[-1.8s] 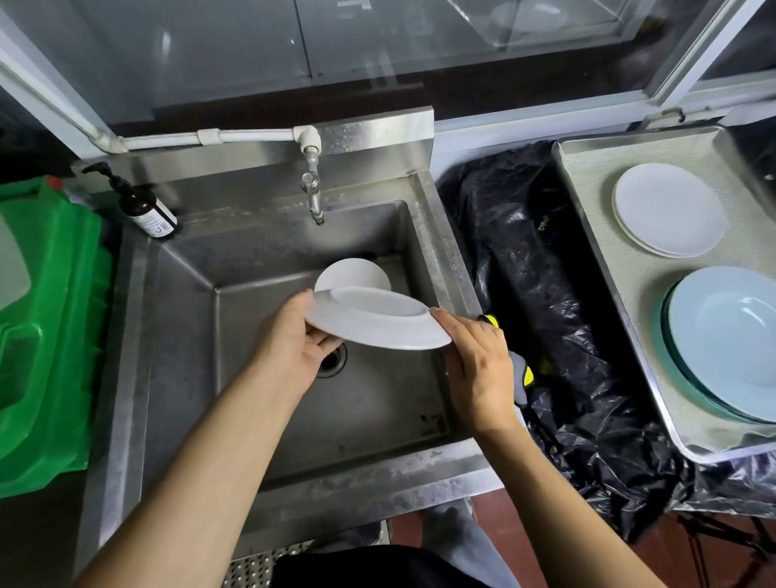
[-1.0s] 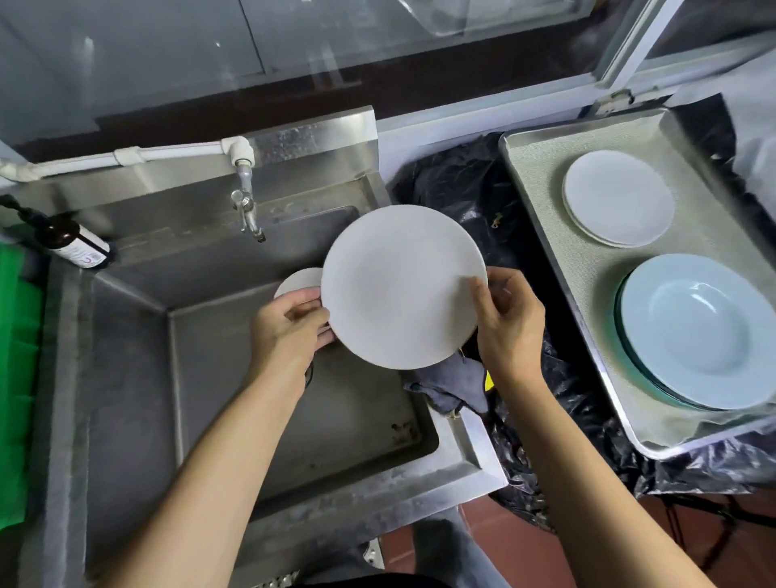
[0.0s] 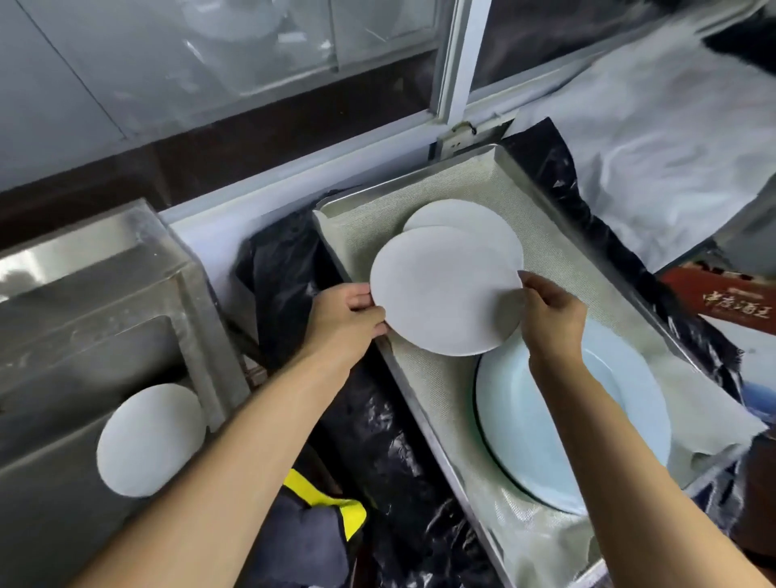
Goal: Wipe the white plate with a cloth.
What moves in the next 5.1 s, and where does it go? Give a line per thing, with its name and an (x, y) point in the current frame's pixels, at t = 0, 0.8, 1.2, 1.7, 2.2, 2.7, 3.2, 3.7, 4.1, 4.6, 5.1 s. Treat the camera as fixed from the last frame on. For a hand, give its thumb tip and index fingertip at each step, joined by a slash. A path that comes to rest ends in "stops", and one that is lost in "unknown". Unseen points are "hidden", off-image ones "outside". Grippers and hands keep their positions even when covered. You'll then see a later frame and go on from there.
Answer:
white plate: (446, 291) (462, 257) (463, 251) stops
white plate: (150, 439) (150, 439) (150, 439) (150, 439) (150, 439) (150, 439) (150, 439) (148, 441) (117, 463) (63, 580) outside
left hand: (382, 310)/(378, 288) (413, 275)/(414, 261) (397, 303)/(409, 286) (204, 453)/(227, 425) outside outside (65, 532)/(73, 503) (104, 488)/(112, 477) (71, 520)/(64, 502) outside outside
right hand: (526, 295)/(514, 272) (526, 261)/(523, 252) (485, 295)/(473, 274) (302, 398)/(285, 388) outside/(69, 582) outside (187, 457)/(192, 446) (201, 437)/(207, 424) (179, 458)/(184, 442) (79, 537)/(95, 522) (97, 567)/(103, 560)

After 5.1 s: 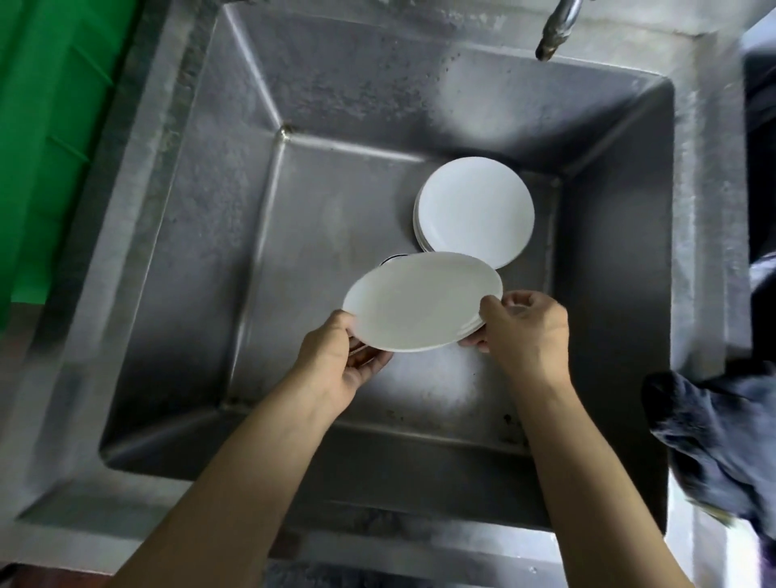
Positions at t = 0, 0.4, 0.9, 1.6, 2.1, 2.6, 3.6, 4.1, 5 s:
white plate: (422, 302) (436, 290) (526, 318) (662, 384) outside outside (716, 373) (707, 349) (732, 233)
gray and yellow cloth: (718, 443) (718, 443) (702, 400) (683, 379) (706, 272) (706, 227) (607, 232) (650, 245) (534, 352)
left hand: (358, 322)/(368, 320) (357, 266)/(382, 270) (443, 258)/(454, 251) (587, 287)/(652, 330) outside unknown
right hand: (492, 306)/(495, 302) (499, 359)/(517, 346) outside/(769, 417) (746, 463)/(768, 397) outside outside unknown

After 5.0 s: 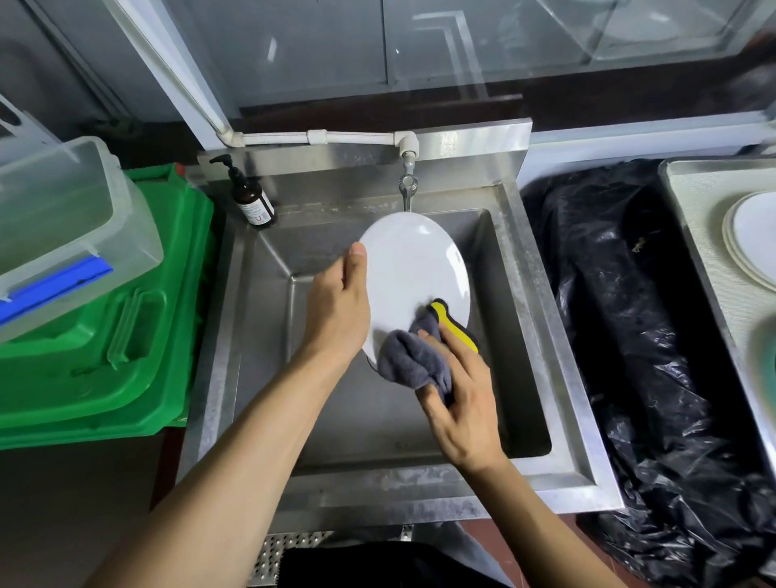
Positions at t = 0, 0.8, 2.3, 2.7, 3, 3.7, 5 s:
white plate: (412, 295) (404, 306) (380, 273) (385, 266) (378, 299) (388, 302) (373, 294)
gray and yellow cloth: (424, 352) (395, 267) (415, 321) (389, 332) (422, 305) (469, 323) (372, 293)
left hand: (353, 245)/(366, 285) (353, 257)/(371, 283) (319, 218)/(328, 266) (317, 227)/(336, 257) (328, 251)/(346, 267) (322, 268)/(350, 270) (350, 253)/(367, 271)
right hand: (422, 370)/(419, 332) (393, 289)/(382, 281) (411, 331)/(410, 297) (385, 341)/(382, 310) (404, 310)/(408, 302) (452, 300)/(449, 300) (360, 311)/(358, 276)

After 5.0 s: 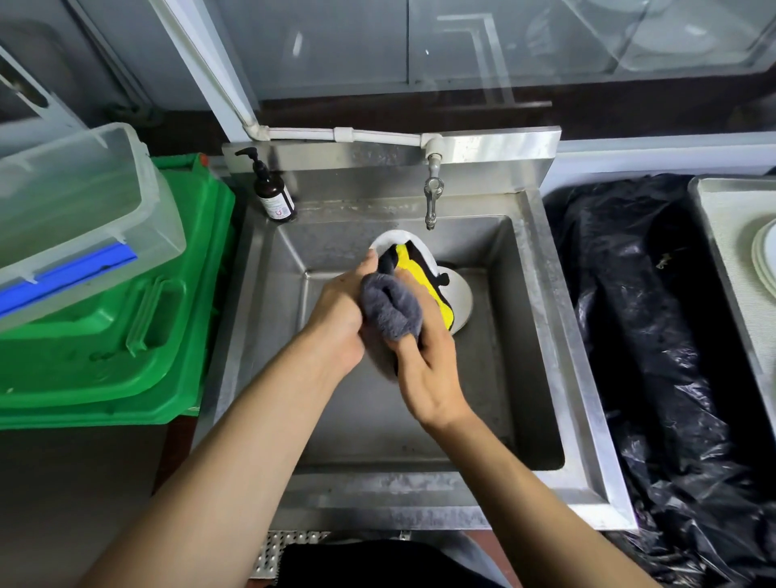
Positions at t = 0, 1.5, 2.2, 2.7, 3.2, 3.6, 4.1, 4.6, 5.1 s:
white plate: (400, 297) (404, 311) (400, 283) (397, 277) (401, 277) (394, 271) (414, 305) (391, 285) (401, 302)
gray and yellow cloth: (401, 297) (456, 271) (404, 298) (414, 313) (421, 317) (425, 359) (478, 262) (394, 324) (422, 258)
left hand: (379, 255)/(396, 274) (388, 262)/(397, 297) (379, 241)/(398, 269) (373, 237)/(393, 258) (369, 240)/(390, 266) (353, 227)/(369, 242) (387, 256)/(404, 265) (359, 249)/(376, 263) (365, 243)/(378, 254)
right hand: (390, 315)/(388, 278) (435, 283)/(434, 269) (390, 311)/(401, 267) (401, 324)/(406, 288) (412, 321)/(426, 285) (415, 376)/(419, 330) (467, 274)/(455, 266) (389, 341)/(381, 306) (418, 276)/(415, 241)

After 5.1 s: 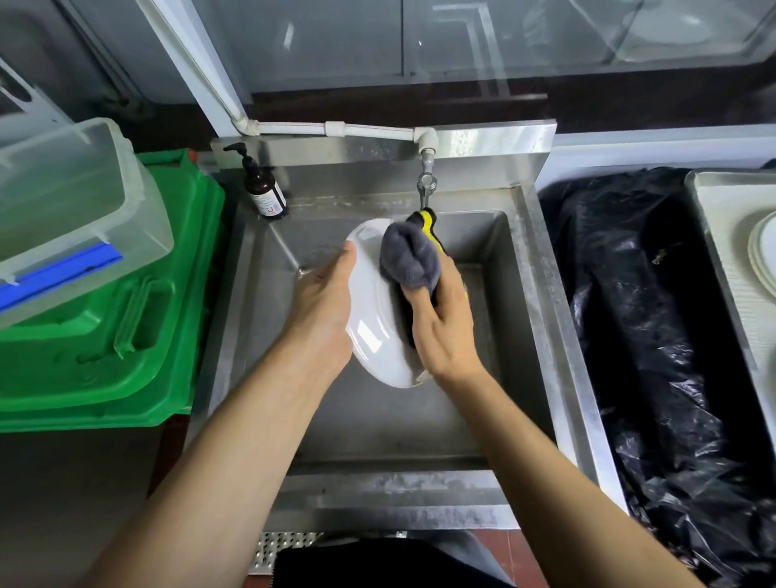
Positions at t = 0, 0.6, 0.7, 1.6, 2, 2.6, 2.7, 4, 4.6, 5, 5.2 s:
white plate: (392, 303) (393, 289) (386, 280) (392, 304) (424, 322) (472, 314) (446, 331) (546, 345) (770, 351) outside outside
gray and yellow cloth: (412, 258) (420, 240) (441, 252) (546, 344) (562, 366) (576, 392) stops
left hand: (355, 243)/(368, 254) (355, 233)/(370, 255) (345, 227)/(367, 250) (356, 262)/(365, 276) (394, 278)/(406, 291) (497, 339)/(495, 326) (499, 359)/(496, 339) (469, 308)/(493, 293) (714, 300)/(760, 298) outside outside
right hand: (409, 276)/(405, 241) (423, 255)/(420, 230) (435, 267)/(434, 244) (542, 361)/(555, 330) (551, 406)/(572, 366) (518, 281)/(512, 314) (517, 307)/(511, 332) (652, 385)/(644, 376) outside outside outside

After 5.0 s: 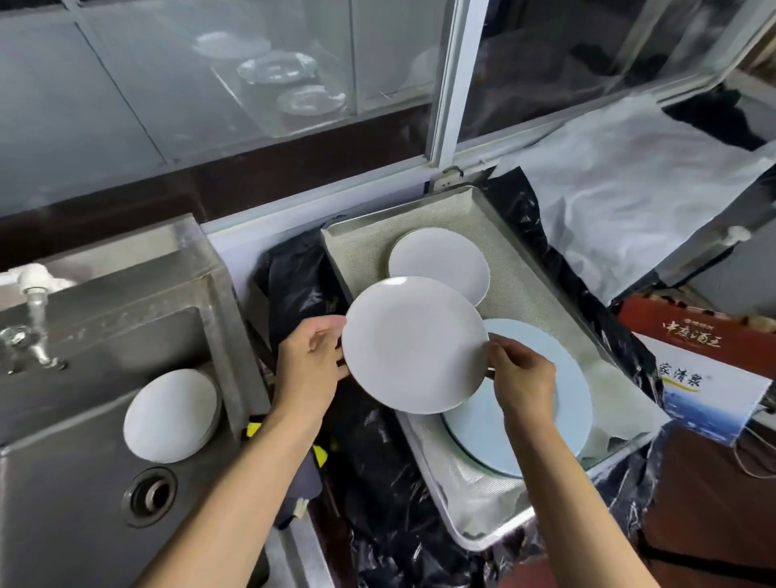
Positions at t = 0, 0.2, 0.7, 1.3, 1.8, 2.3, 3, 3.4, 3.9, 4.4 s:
white plate: (416, 344) (435, 315) (444, 272) (439, 271) (442, 269) (442, 269) (442, 269) hidden hidden hidden
left hand: (332, 328)/(350, 320) (365, 300)/(381, 292) (394, 267)/(403, 251) (400, 279)/(409, 262) (365, 316)/(383, 305) (192, 455)/(212, 434) outside outside (83, 497)/(91, 478) (125, 451)/(133, 438)
right hand: (493, 348)/(482, 337) (503, 320)/(494, 309) (499, 287)/(485, 281) (489, 273)/(486, 274) (432, 300)/(424, 290) (278, 390)/(261, 385) (56, 581)/(23, 578) (96, 574)/(70, 570) (183, 444)/(177, 433) (208, 414)/(216, 404)

